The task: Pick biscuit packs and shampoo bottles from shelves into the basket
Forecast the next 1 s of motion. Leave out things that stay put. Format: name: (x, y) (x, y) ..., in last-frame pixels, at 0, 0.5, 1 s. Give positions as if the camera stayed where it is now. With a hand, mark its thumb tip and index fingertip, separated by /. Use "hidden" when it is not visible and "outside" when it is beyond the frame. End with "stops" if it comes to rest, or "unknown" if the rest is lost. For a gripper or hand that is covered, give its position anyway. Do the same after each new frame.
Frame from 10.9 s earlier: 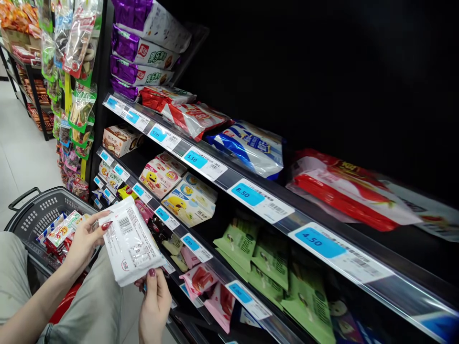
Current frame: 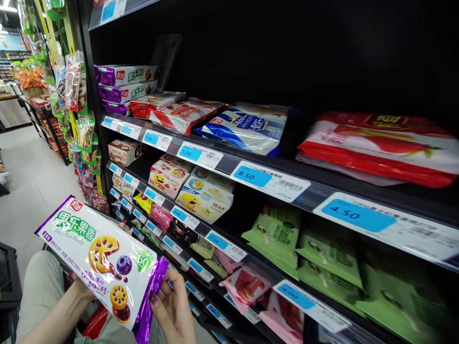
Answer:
white and purple blueberry biscuit pack: (102, 260) (116, 267) (117, 249)
right hand: (156, 289)/(160, 267) (150, 298)/(141, 281) (166, 260)/(163, 271)

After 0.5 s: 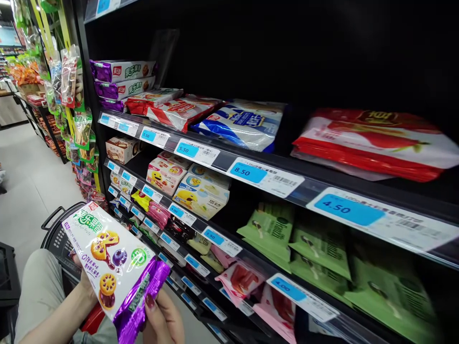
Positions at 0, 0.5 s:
white and purple blueberry biscuit pack: (113, 263) (114, 246)
right hand: (146, 292)/(138, 276) (162, 255)/(159, 266)

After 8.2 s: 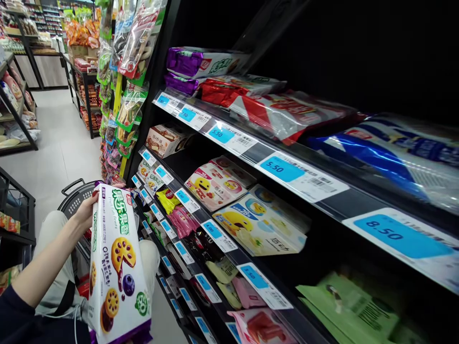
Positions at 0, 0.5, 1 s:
white and purple blueberry biscuit pack: (118, 263) (120, 265) (137, 247)
left hand: (104, 190)/(120, 187) (74, 207)/(100, 192) (113, 199)/(115, 196)

